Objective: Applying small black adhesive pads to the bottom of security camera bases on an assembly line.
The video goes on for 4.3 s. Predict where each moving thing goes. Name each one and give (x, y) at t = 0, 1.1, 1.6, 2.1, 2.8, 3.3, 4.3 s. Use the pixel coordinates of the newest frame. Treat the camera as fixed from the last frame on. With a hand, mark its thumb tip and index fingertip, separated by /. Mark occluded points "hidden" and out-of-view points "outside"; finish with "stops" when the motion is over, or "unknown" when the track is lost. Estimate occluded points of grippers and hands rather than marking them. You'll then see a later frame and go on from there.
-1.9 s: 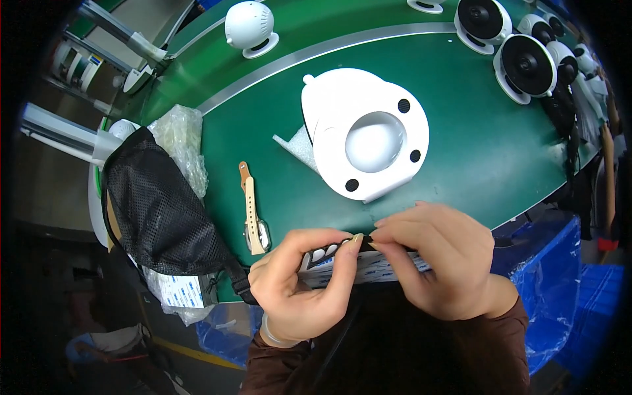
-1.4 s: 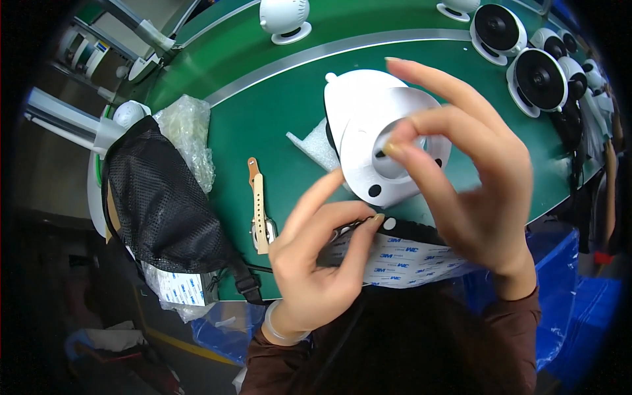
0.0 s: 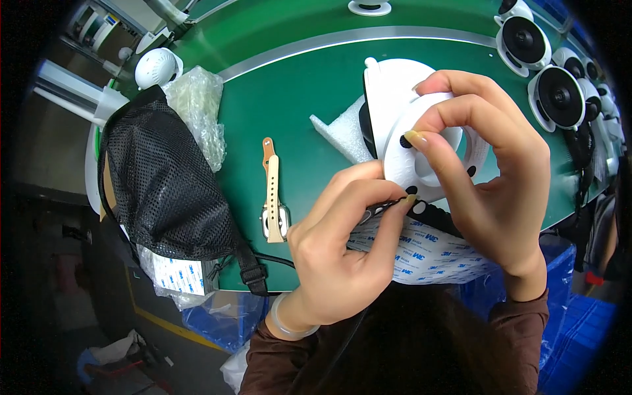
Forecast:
white round security camera with black face: (415, 123) outside outside stops
white round security camera with black face: (369, 7) (369, 7) outside (479, 34) (414, 127) stops
3M sheet of black adhesive pads: (430, 252) (396, 260) (412, 258) (428, 265) (397, 269) (408, 279) (413, 282)
left hand: (394, 201)/(392, 188) (347, 245)/(341, 237) (340, 243)/(337, 237) (363, 243)/(360, 234) (367, 236)/(363, 227) (383, 251)/(360, 227) (392, 232)/(364, 218)
right hand: (429, 138)/(435, 128) (355, 20)/(335, 25) (423, 16)/outside (453, 41)/(431, 41) (420, 252)/(411, 234) (418, 254)/(424, 243) (421, 240)/(430, 236)

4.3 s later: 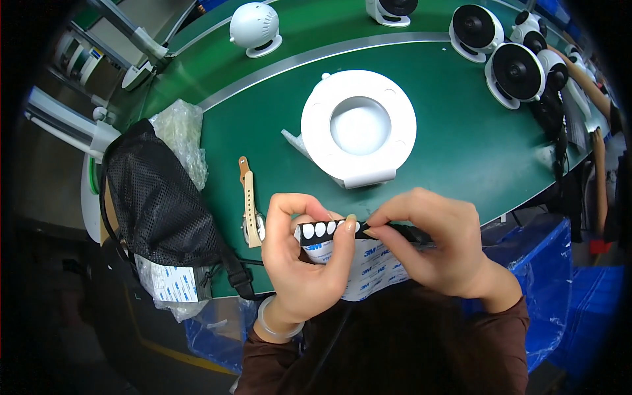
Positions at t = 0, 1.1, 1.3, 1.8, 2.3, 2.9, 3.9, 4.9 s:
3M sheet of black adhesive pads: (375, 265) (392, 251) (393, 252) (391, 254) (360, 257) (367, 264) (364, 262) (392, 248)
small black round adhesive pad: (364, 228) (348, 171) (349, 173) (350, 174) (344, 172) stops
left hand: (350, 221)/(319, 209) (365, 209)/(349, 176) (365, 210)/(349, 178) (366, 211)/(348, 179) (336, 237)/(324, 206) (342, 236)/(325, 214) (343, 222)/(318, 198) (359, 213)/(322, 158)
right hand: (379, 226)/(384, 219) (372, 166)/(371, 160) (371, 167)/(371, 161) (370, 166)/(377, 162) (385, 242)/(385, 229) (379, 241)/(380, 229) (383, 243)/(385, 235) (410, 157)/(419, 154)

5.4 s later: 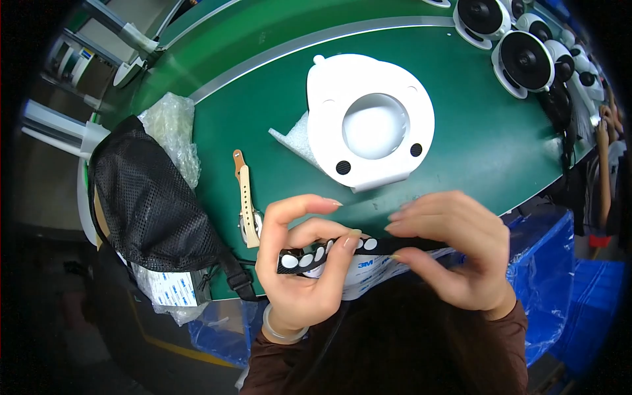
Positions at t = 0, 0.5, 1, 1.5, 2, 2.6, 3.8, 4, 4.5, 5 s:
3M sheet of black adhesive pads: (377, 267) (381, 270) (376, 272) (372, 265) (404, 251) (400, 250) (371, 266) (370, 268) (376, 264) (374, 260)
left hand: (349, 235)/(321, 201) (351, 238)/(331, 212) (345, 231)/(324, 208) (342, 224)/(320, 204) (347, 219)/(309, 162) (355, 220)/(316, 159) (344, 240)/(319, 206) (358, 245)/(336, 212) (359, 233)/(337, 209) (358, 224)/(337, 203)
right hand: (404, 245)/(406, 222) (401, 244)/(407, 236) (397, 240)/(400, 232) (391, 234)/(394, 225) (436, 90)/(437, 89) (427, 93)/(431, 95) (394, 250)/(393, 232) (390, 249)/(391, 237) (397, 237)/(400, 229) (392, 235)/(395, 225)

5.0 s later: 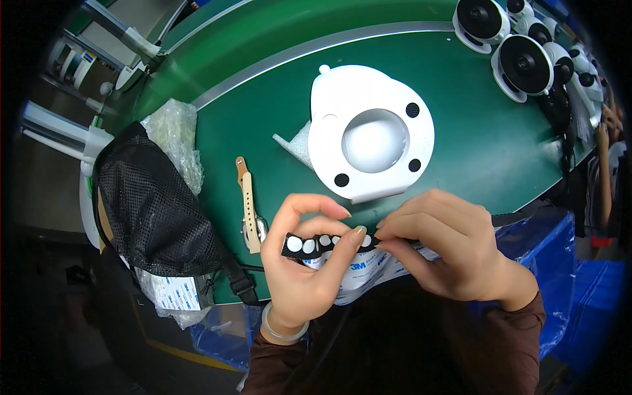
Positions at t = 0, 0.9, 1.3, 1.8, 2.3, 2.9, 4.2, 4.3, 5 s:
white round security camera with black face: (371, 133) (371, 133) (368, 129) (366, 136) (385, 89) (257, 18) outside stops
3M sheet of black adhesive pads: (373, 267) (372, 262) (402, 253) (401, 256) (402, 258) (379, 269) (454, 178) (447, 176) (427, 199)
left hand: (358, 232)/(337, 212) (352, 231)/(314, 184) (360, 231)/(316, 154) (363, 234)/(323, 153) (347, 241)/(311, 168) (350, 268)/(331, 205) (290, 338)/(293, 324) (306, 338)/(312, 317) (239, 380)/(240, 368)
right hand: (391, 242)/(394, 232) (404, 244)/(402, 232) (362, 117)/(365, 112) (365, 125)/(372, 117) (335, 22)/(358, 45) (302, 25)/(295, 27) (510, 160)/(506, 168) (506, 159)/(502, 167) (493, 175)/(488, 178)

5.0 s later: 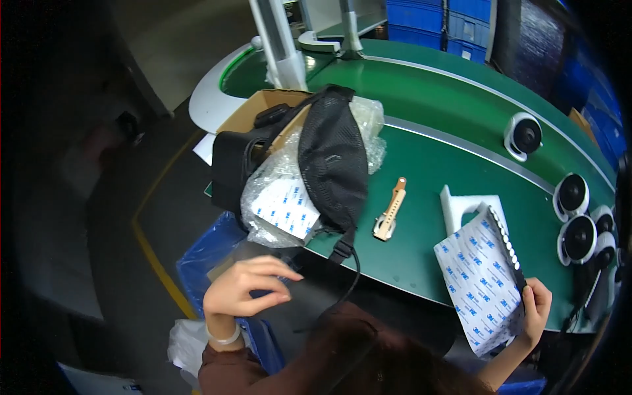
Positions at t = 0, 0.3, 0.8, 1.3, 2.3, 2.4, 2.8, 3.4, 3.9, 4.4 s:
3M sheet of black adhesive pads: (481, 281) (480, 259) (471, 286) (462, 309) (447, 291) (448, 299) (445, 298) (444, 289) (428, 289) (437, 292)
left hand: (286, 305)/(291, 297) outside outside/(392, 394) (450, 275)/(454, 267) (426, 253)/(427, 245) (428, 254)/(429, 246) (421, 249)/(422, 243) (427, 256)/(427, 251) (436, 266)/(435, 262) (433, 273)/(433, 271)
right hand: (524, 287)/(520, 290) (525, 274)/(518, 280) (518, 293)/(517, 287) (476, 291)/(471, 282) (498, 309)/(499, 302) (499, 307)/(500, 301) (464, 357)/(464, 340) (484, 262)/(484, 251) (388, 121)/(387, 82) (383, 104)/(382, 67)

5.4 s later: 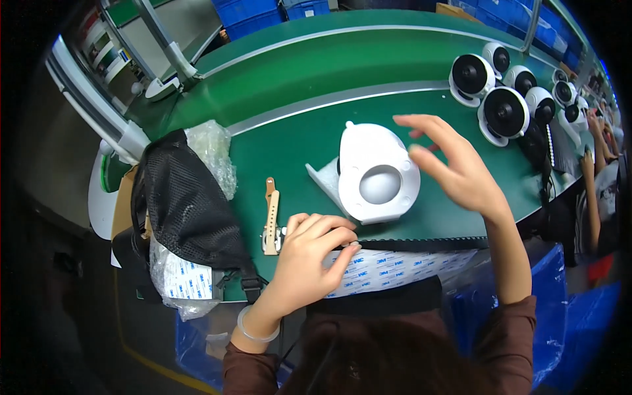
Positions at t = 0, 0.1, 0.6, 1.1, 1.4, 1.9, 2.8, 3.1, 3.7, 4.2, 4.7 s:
3M sheet of black adhesive pads: (400, 267) (400, 268) (385, 291) (382, 297) (381, 296) (376, 298) (381, 274) (377, 269) (377, 271) (372, 284) (379, 285)
small black round adhesive pad: hidden hidden hidden hidden hidden (376, 255) (380, 213) (371, 211) (366, 208) stops
left hand: (356, 247)/(352, 242) (356, 251)/(352, 247) (369, 261)/(369, 257) (366, 255)/(368, 253) (364, 258)/(366, 256) (362, 253)/(364, 252) (367, 242)/(367, 241) (368, 233)/(369, 234) (366, 239)/(366, 237) (361, 258)/(361, 252) (368, 254)/(367, 251)
right hand: (405, 159)/(405, 121) (411, 198)/(417, 141) (396, 260)/(400, 247) (395, 259)/(397, 250) (393, 260)/(396, 251) (391, 258)/(393, 248) (391, 213)/(392, 204) (383, 209)/(387, 204) (383, 204)/(386, 201) (390, 255)/(387, 243) (394, 255)/(396, 244)

